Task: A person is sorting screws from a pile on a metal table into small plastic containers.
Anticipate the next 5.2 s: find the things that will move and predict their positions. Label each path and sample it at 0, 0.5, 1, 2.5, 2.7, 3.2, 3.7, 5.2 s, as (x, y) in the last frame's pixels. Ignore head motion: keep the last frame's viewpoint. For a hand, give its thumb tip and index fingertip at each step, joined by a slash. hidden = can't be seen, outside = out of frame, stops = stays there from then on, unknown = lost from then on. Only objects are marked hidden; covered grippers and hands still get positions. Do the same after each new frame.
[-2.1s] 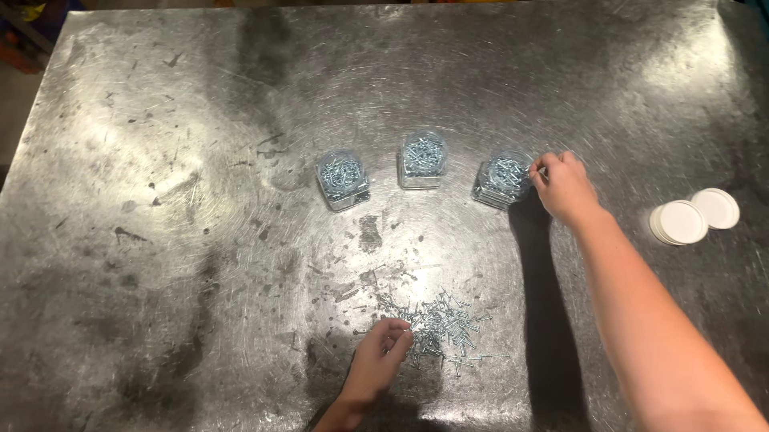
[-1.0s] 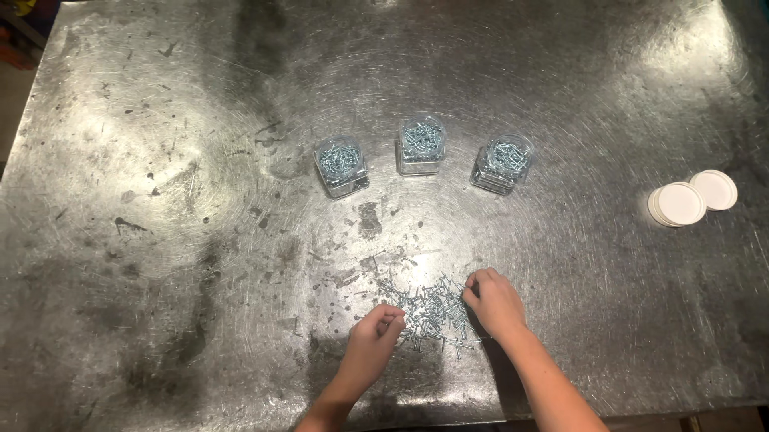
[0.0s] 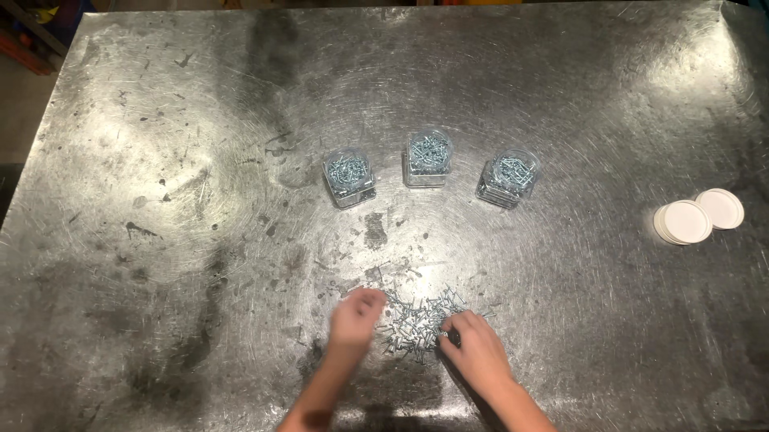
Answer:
small silver screw: (384, 296) (329, 173) hidden hidden hidden hidden hidden hidden
small silver screw: hidden hidden hidden (418, 337) (419, 336) (332, 187) hidden hidden
left hand: (381, 299)/(380, 299) (326, 178)/(330, 183) (330, 168)/(327, 161) (413, 337)/(415, 335) (413, 338)/(415, 336) (336, 196)/(340, 197) (323, 168)/(332, 171) (378, 331)/(380, 334)
right hand: (440, 339)/(442, 330) (439, 351)/(443, 343) (442, 347)/(440, 346) (424, 343)/(420, 347) (422, 341)/(421, 347) (427, 334)/(420, 331) (440, 341)/(435, 339) (435, 349)/(437, 350)

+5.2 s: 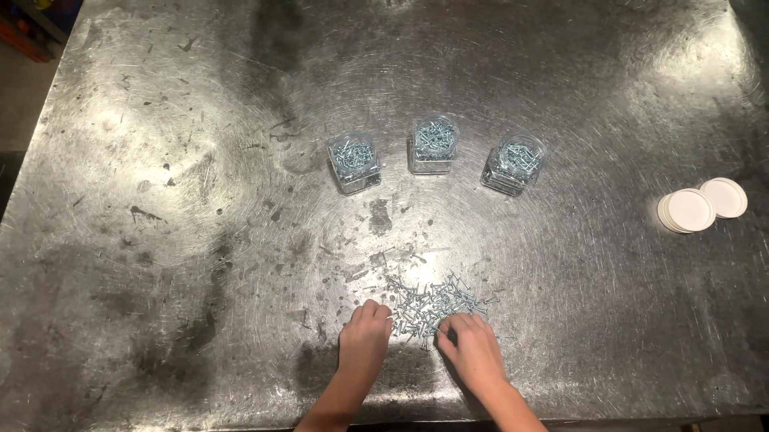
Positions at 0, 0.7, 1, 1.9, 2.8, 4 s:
small silver screw: hidden (398, 286) (410, 203) hidden hidden hidden
small silver screw: hidden (435, 323) (438, 319) (447, 306) (431, 318) (385, 278)
left hand: (382, 317)/(384, 320) (397, 289)/(396, 284) (411, 207)/(411, 211) (429, 183)/(425, 197) (407, 319)/(414, 306) (387, 282)/(385, 279)
right hand: (440, 335)/(441, 336) (434, 327)/(437, 326) (437, 326)/(440, 327) (447, 311)/(444, 307) (434, 326)/(432, 318) (432, 311)/(430, 312)

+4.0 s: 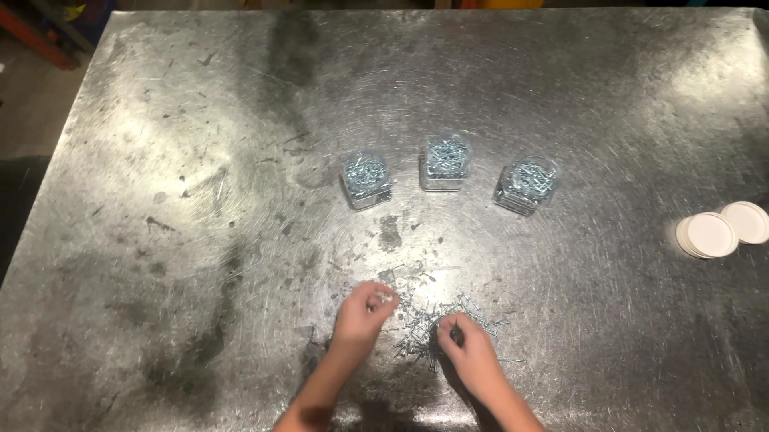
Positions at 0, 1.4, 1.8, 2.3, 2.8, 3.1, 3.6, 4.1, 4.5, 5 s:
small silver screw: hidden (453, 331) (436, 336) (430, 341) (431, 340) (434, 330) (444, 159) hidden hidden hidden
left hand: (395, 302)/(393, 298) (445, 179)/(446, 189) (435, 346)/(437, 335) (424, 344)/(428, 344) (431, 346)/(432, 342) (432, 339)/(432, 334) (437, 169)/(438, 174) (435, 144)/(435, 141) (382, 256)/(385, 268) (395, 308)/(401, 302)
right hand: (439, 332)/(437, 332) (451, 337)/(450, 333) (438, 338)/(445, 335) (430, 347)/(425, 342) (436, 339)/(435, 351) (438, 331)/(440, 344) (446, 329)/(438, 326) (444, 346)/(448, 331) (441, 350)/(445, 348) (443, 352)/(446, 349)

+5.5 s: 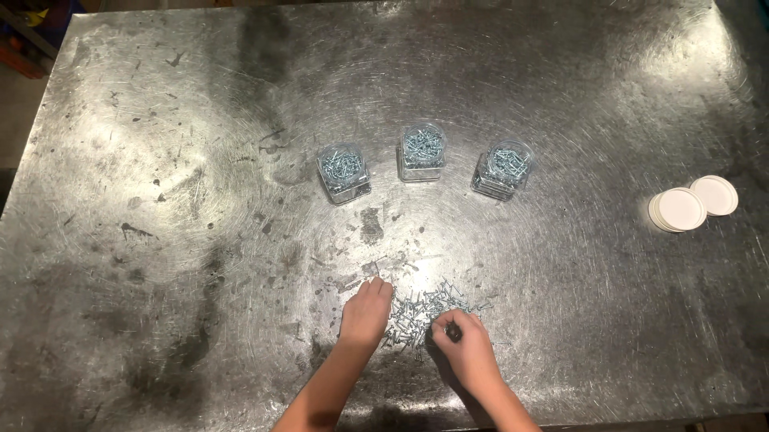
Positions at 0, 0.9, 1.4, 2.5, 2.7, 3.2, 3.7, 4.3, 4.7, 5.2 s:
small silver screw: (433, 326) (438, 274) (439, 143) hidden hidden hidden hidden hidden hidden hidden
small silver screw: hidden hidden hidden (427, 311) (428, 314) (433, 305) (446, 263) (433, 149) hidden hidden
left hand: (366, 312)/(386, 299) (368, 325)/(389, 300) (376, 316)/(389, 311) (426, 313)/(424, 308) (425, 313)/(420, 310) (397, 329)/(392, 345) (401, 335)/(401, 329) (395, 332)/(396, 332) (384, 345)/(394, 334) (388, 334)/(395, 335)
right hand: (434, 330)/(434, 331) (440, 276)/(433, 273) (439, 146)/(440, 139) (427, 321)/(426, 319) (428, 321)/(428, 317) (439, 309)/(439, 314) (446, 264)/(442, 260) (433, 149)/(431, 149) (438, 286)/(430, 282) (423, 336)/(417, 330)

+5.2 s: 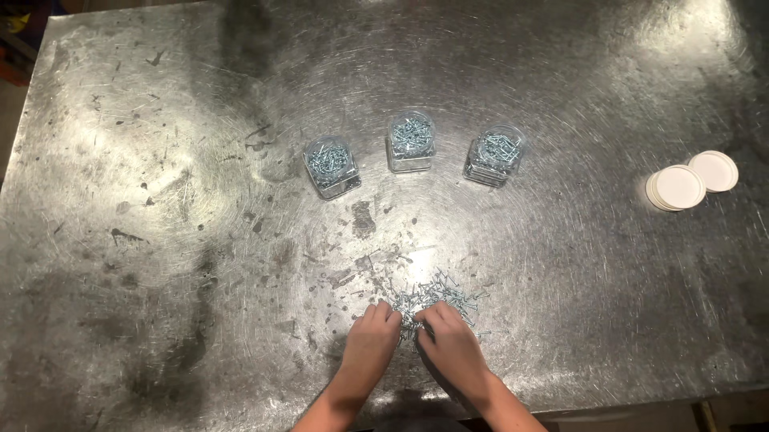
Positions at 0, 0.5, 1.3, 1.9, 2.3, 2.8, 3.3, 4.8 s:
small silver screw: hidden (415, 323) (509, 143) hidden hidden hidden hidden hidden
small silver screw: hidden hidden hidden hidden hidden hidden (428, 309) (522, 173)
left hand: (386, 328)/(393, 328) (408, 327)/(406, 332) (407, 326)/(401, 322) (400, 324)/(402, 320) (393, 331)/(396, 323) (377, 329)/(395, 324) (379, 328)/(394, 321) (388, 315)/(397, 311)
right hand: (420, 328)/(414, 322) (419, 326)/(419, 332) (513, 140)/(510, 145) (510, 153)/(506, 149) (507, 194)/(501, 188) (433, 317)/(431, 301) (427, 312)/(426, 303) (523, 174)/(522, 174)

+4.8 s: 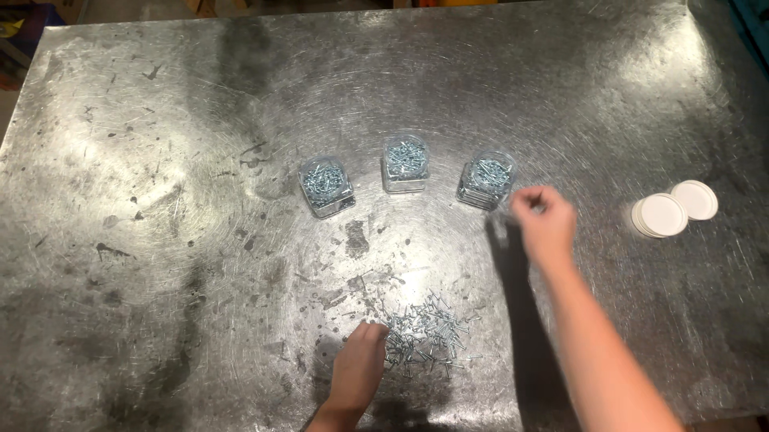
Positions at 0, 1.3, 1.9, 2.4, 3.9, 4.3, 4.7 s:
left hand: (379, 337)/(387, 333) (417, 336)/(416, 336) (415, 343)/(416, 342) (413, 341)/(415, 340) (372, 313)/(376, 320) (382, 309)/(384, 304) (378, 306)/(381, 304)
right hand: (515, 201)/(514, 200) (424, 342)/(418, 347) (421, 344)/(423, 356) (422, 344)/(419, 353) (447, 329)/(443, 320) (434, 352)/(431, 352) (437, 348)/(435, 348)

